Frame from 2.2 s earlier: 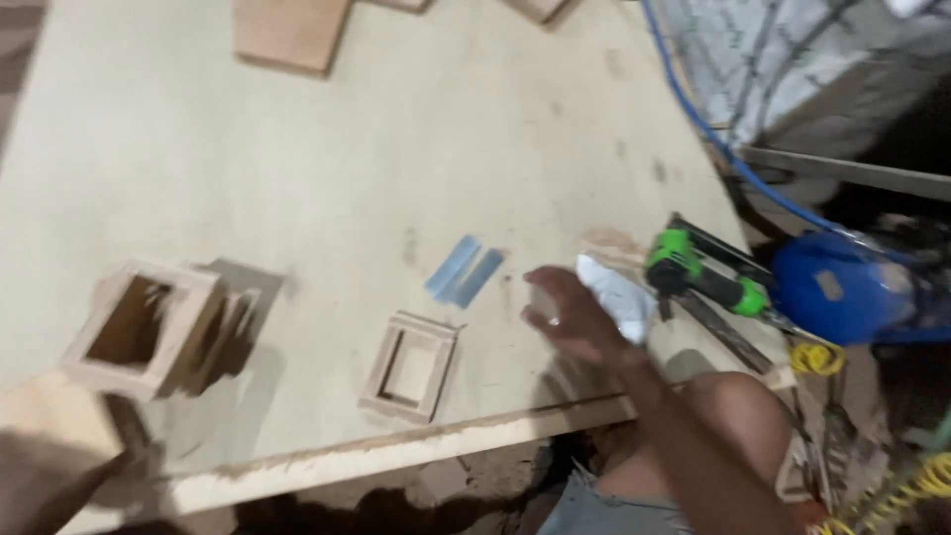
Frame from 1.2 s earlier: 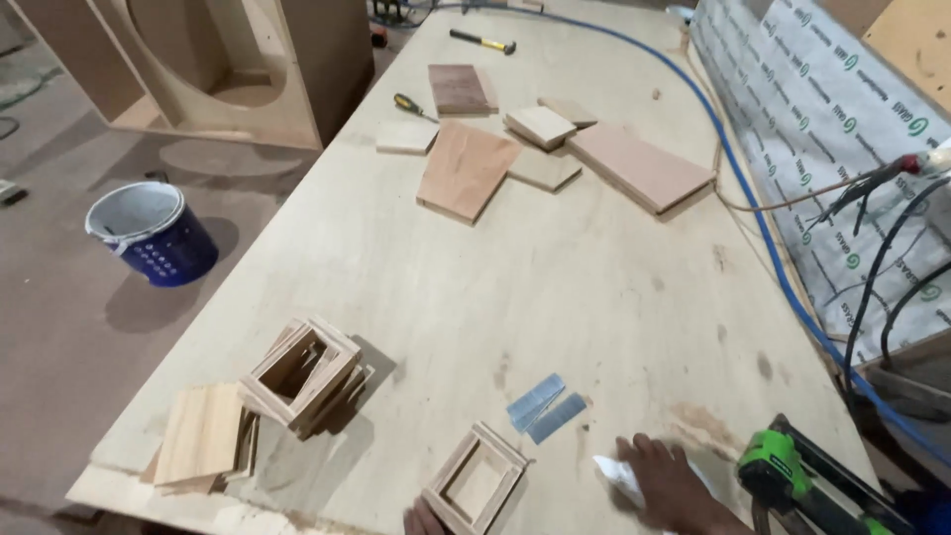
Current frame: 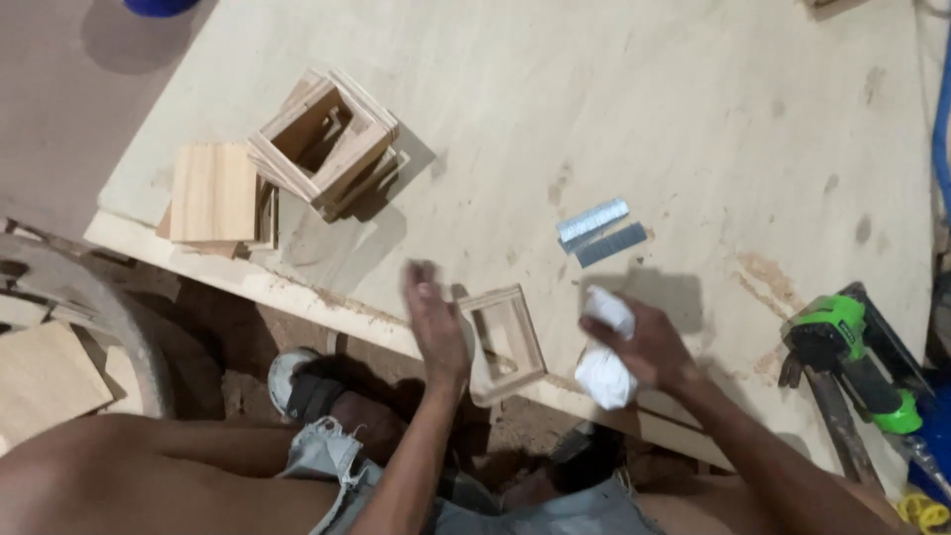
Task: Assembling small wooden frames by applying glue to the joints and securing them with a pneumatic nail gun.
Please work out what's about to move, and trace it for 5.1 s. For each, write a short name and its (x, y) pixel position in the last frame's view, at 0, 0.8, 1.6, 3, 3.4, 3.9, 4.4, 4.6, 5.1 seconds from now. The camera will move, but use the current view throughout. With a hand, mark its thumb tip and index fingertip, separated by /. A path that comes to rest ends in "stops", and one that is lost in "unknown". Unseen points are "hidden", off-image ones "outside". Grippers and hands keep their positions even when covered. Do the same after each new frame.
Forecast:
small rectangular wooden frame: (499, 345) (458, 336) (501, 351) (473, 257) (417, 237) (493, 262) (491, 276) (488, 288) (521, 289)
white plastic glue bag: (606, 351) (613, 371) (605, 409) (637, 379) (589, 383) (595, 395) (603, 383) (617, 370) (644, 403)
left hand: (422, 278)/(410, 258) (407, 369)/(409, 359) (437, 368)/(467, 338) (446, 207)/(478, 227) (387, 228)/(403, 225) (404, 269)/(496, 281) (412, 307)/(500, 295) (404, 300)/(505, 311) (457, 204)/(505, 293)
right hand: (574, 329)/(589, 315) (577, 354)/(580, 337) (601, 459)/(589, 427) (615, 338)/(620, 318) (574, 362)/(586, 324) (599, 421)/(596, 360) (587, 414)/(600, 353) (607, 388)/(617, 339) (650, 441)/(634, 380)

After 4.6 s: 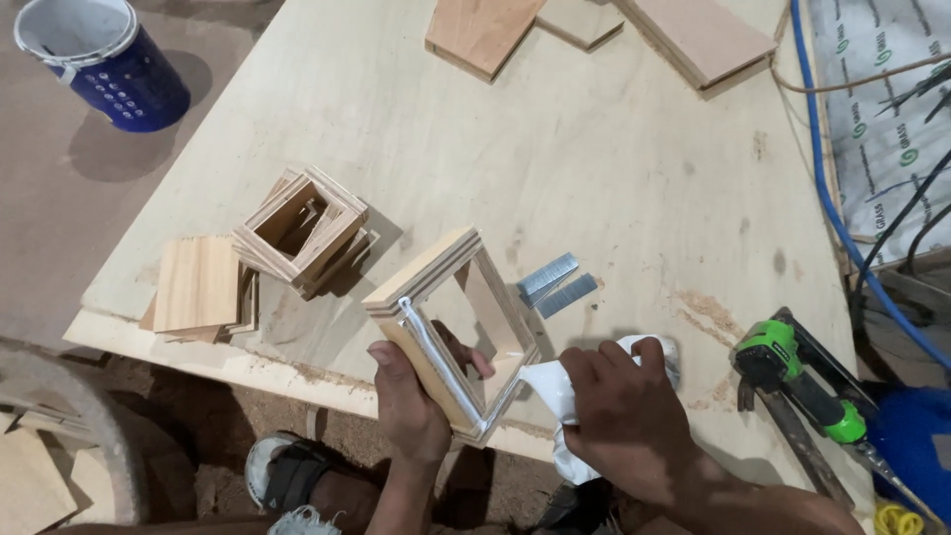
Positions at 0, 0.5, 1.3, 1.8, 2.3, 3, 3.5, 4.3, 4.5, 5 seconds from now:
small rectangular wooden frame: (453, 333) (481, 332) (489, 375) (496, 367) (482, 353) (500, 405) (469, 388) (471, 352) (476, 363) (465, 327)
white plastic glue bag: (580, 401) (606, 428) (620, 375) (641, 358) (616, 404) (636, 315) (636, 356) (660, 347) (662, 318) (659, 334)
left hand: (382, 349)/(470, 353) (420, 267)/(468, 336) (455, 287)/(482, 359) (454, 286)/(485, 370) (430, 281)/(470, 363) (485, 311)/(490, 397) (453, 297)/(461, 387) (447, 304)/(465, 344) (453, 319)/(457, 355) (201, 237)/(142, 219)
right hand: (575, 421)/(574, 372) (618, 465)/(593, 407) (626, 391)/(618, 357) (615, 376)/(622, 338) (603, 412)/(598, 404) (635, 309)/(615, 323) (630, 351)/(620, 353) (637, 330)/(661, 312) (642, 296)/(697, 298) (639, 308)/(674, 261)

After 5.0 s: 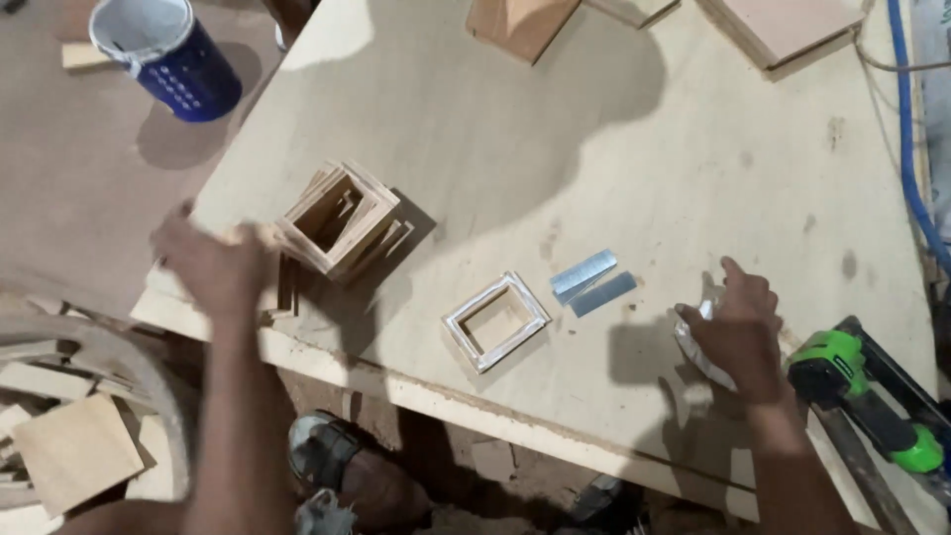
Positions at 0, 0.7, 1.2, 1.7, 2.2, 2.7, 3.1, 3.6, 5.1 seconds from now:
small rectangular wooden frame: (495, 322) (495, 322) (497, 325) (487, 319) (472, 309) hidden hidden hidden hidden
white plastic glue bag: (701, 342) (718, 370) stops
plywood panel with one pale and one dark face: (238, 260) (166, 343) (362, 348) (456, 352) (498, 373) (472, 345) (473, 355) (464, 358) (517, 320)
left hand: (242, 227)/(189, 210) (67, 397)/(163, 325) (354, 435)/(385, 328) (433, 352)/(454, 321) (476, 373)/(481, 322) (454, 364)/(423, 302) (411, 357)/(408, 306) (346, 331)/(440, 325) (487, 377)/(492, 284)
right hand: (681, 310)/(724, 261) (550, 352)/(535, 259) (526, 361)/(525, 285) (493, 358)/(497, 274) (568, 317)/(524, 274) (527, 339)/(510, 327) (529, 349)/(521, 334) (547, 338)/(532, 347) (536, 366)/(536, 273)

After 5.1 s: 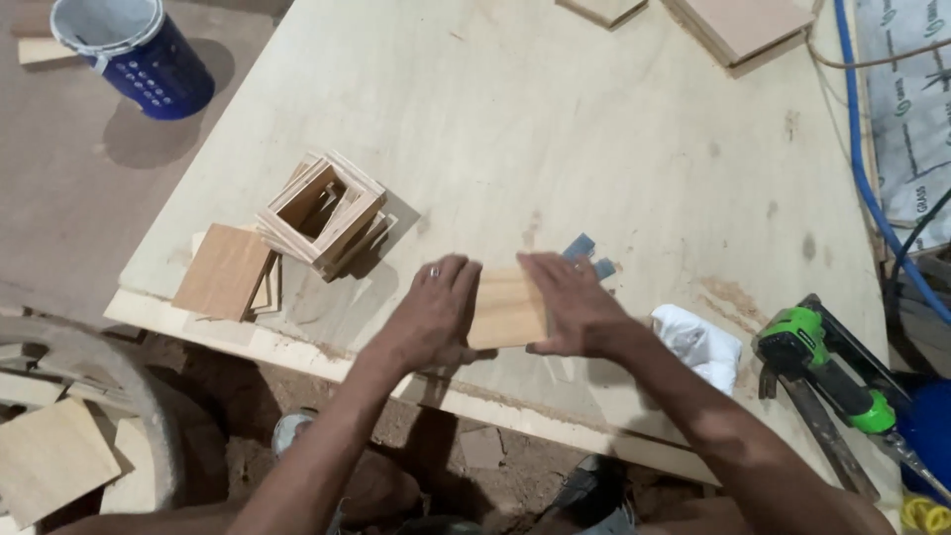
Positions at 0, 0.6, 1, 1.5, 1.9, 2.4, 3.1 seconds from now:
left hand: (477, 366)/(479, 275) (475, 361)/(472, 288) (468, 355)/(475, 270) (488, 329)/(506, 272) (484, 349)/(506, 286) (497, 353)/(504, 292) (494, 351)/(510, 287)
right hand: (525, 353)/(521, 263) (518, 352)/(508, 279) (520, 353)/(515, 282) (501, 356)/(529, 268) (510, 359)/(530, 274) (510, 356)/(527, 281) (511, 354)/(526, 283)

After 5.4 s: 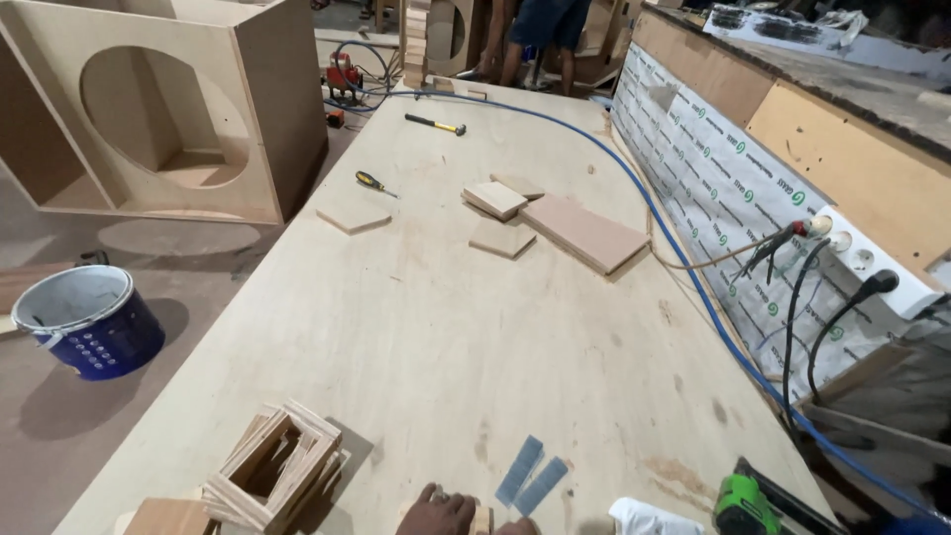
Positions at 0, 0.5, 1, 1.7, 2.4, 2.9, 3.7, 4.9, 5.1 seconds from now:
plywood panel with one pale and one dark face: (475, 522) (476, 516) (461, 528) outside outside outside outside stops
green and black pneumatic nail gun: (758, 507) (758, 507) (758, 507) (758, 507) (789, 529) (744, 473) (515, 501) outside outside
left hand: (479, 524)/(471, 504) (472, 518)/(467, 498) (465, 519)/(464, 495) outside/(464, 507) outside/(466, 516) outside/(465, 506) outside/(461, 521) stops

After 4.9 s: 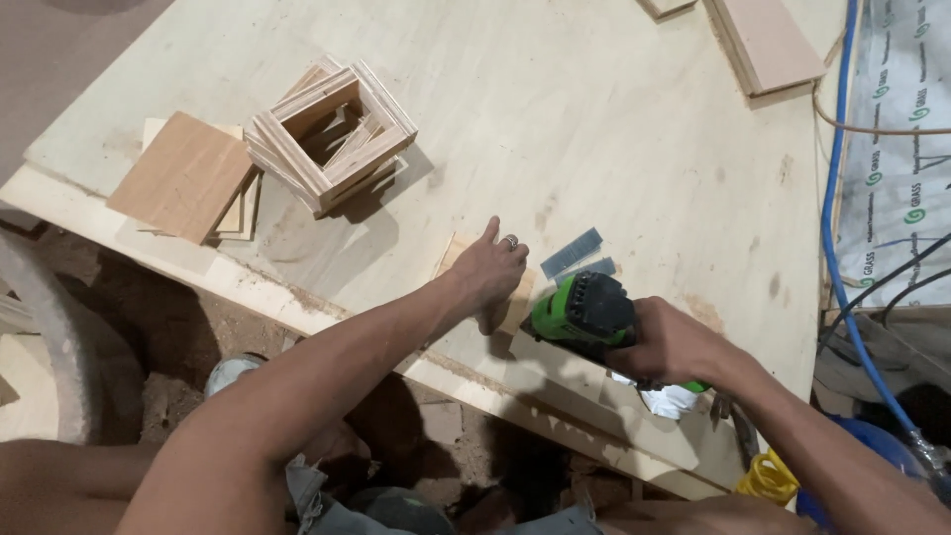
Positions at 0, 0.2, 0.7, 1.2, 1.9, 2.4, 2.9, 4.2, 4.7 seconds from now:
plywood panel with one pale and one dark face: (486, 284) (486, 284) (486, 285) (472, 307) (498, 305) (494, 299) (492, 298) (540, 252) (540, 252)
green and black pneumatic nail gun: (602, 321) (599, 303) (601, 290) (705, 303) (649, 324) (618, 290) (616, 298) outside outside
left hand: (484, 324)/(511, 268) (484, 324)/(512, 267) (486, 325)/(513, 269) (426, 346)/(510, 274) (480, 342)/(510, 285) (484, 343)/(514, 281) (482, 342)/(513, 279) (735, 395)/(724, 303) outside/(918, 531)
right hand: (608, 371)/(607, 360) (603, 356)/(599, 338) (599, 333)/(597, 313) (699, 337)/(693, 306) (628, 363)/(632, 340) (593, 328)/(598, 314) (593, 340)/(602, 329) outside unknown

